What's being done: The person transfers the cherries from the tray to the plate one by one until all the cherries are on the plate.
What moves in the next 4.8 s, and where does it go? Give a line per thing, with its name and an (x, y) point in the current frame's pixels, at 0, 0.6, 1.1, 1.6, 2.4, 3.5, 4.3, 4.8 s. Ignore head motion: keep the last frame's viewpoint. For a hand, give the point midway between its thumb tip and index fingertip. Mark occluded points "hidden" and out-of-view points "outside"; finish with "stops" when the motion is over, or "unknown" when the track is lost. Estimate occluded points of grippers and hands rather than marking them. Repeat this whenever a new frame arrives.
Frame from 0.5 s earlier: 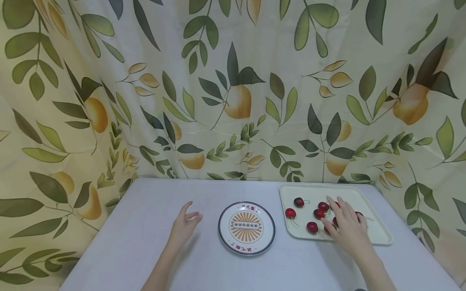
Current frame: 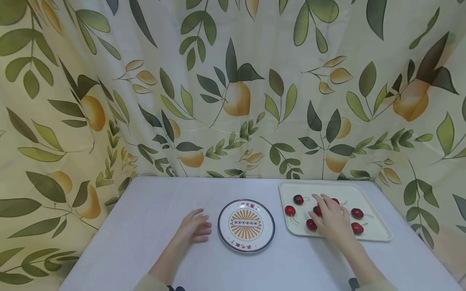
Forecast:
bright red cherry: (290, 210) (290, 210) (290, 210) (289, 210) (280, 205) (237, 210) (234, 215) (235, 215)
left hand: (214, 212) (223, 219) (225, 220) stops
right hand: (320, 204) (304, 210) (301, 215) (300, 219) (294, 212) (254, 216) (251, 218) (267, 209)

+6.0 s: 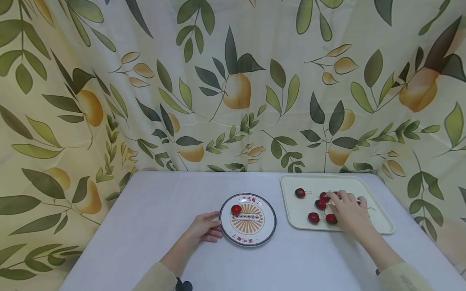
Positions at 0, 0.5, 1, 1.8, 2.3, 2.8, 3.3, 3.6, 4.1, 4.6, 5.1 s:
red cherry: (358, 222) (358, 222) (358, 222) (359, 222) (356, 217) (346, 203) (325, 191) (304, 188) (272, 190) (253, 196) (243, 202)
right hand: (336, 201) (362, 205) (374, 213) (377, 216) (375, 216) (365, 208) (346, 197) (326, 193) (290, 192) (270, 199) (261, 202)

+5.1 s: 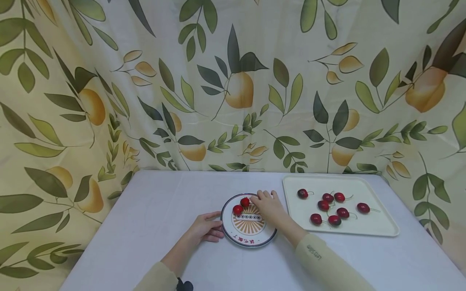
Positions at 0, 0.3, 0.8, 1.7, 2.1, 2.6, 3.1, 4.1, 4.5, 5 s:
dark red cherry: (343, 213) (343, 213) (343, 213) (343, 213) (343, 213) (343, 213) (343, 213) (343, 214) (335, 204) (296, 195)
right hand: (262, 202) (262, 203) (265, 201) (313, 202) (340, 204) (366, 213) (364, 217) (360, 216) (351, 208) (313, 199)

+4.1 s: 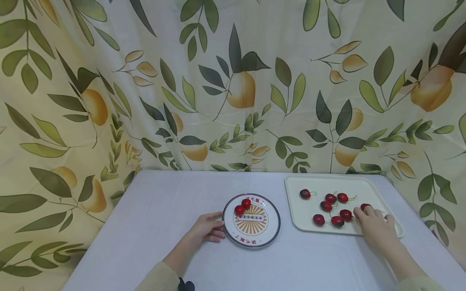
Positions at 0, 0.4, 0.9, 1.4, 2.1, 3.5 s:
dark red cherry: (346, 215) (338, 205) (298, 196) (265, 202) (251, 209) (250, 211)
right hand: (363, 217) (354, 209) (315, 199) (281, 203) (267, 207) (279, 207)

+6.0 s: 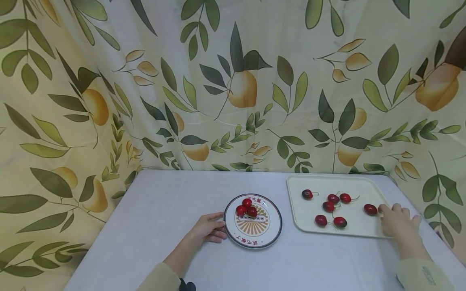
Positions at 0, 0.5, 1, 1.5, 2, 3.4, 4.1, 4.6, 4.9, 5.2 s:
dark red cherry: (371, 209) (371, 207) (371, 204) (351, 190) (310, 185) (237, 216) stops

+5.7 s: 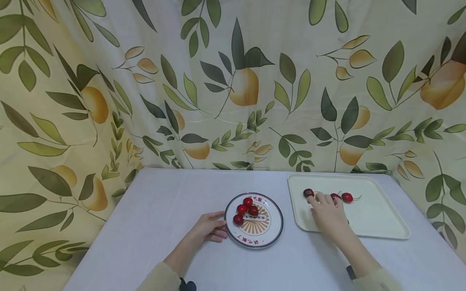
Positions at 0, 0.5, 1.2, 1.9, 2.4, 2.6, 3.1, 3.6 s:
dark red cherry: (322, 220) (322, 220) (322, 220) (323, 221) (319, 215) (313, 210) (287, 198) (263, 198)
right hand: (317, 206) (336, 213) (337, 219) (340, 223) (336, 218) (330, 213) (303, 202) (280, 199)

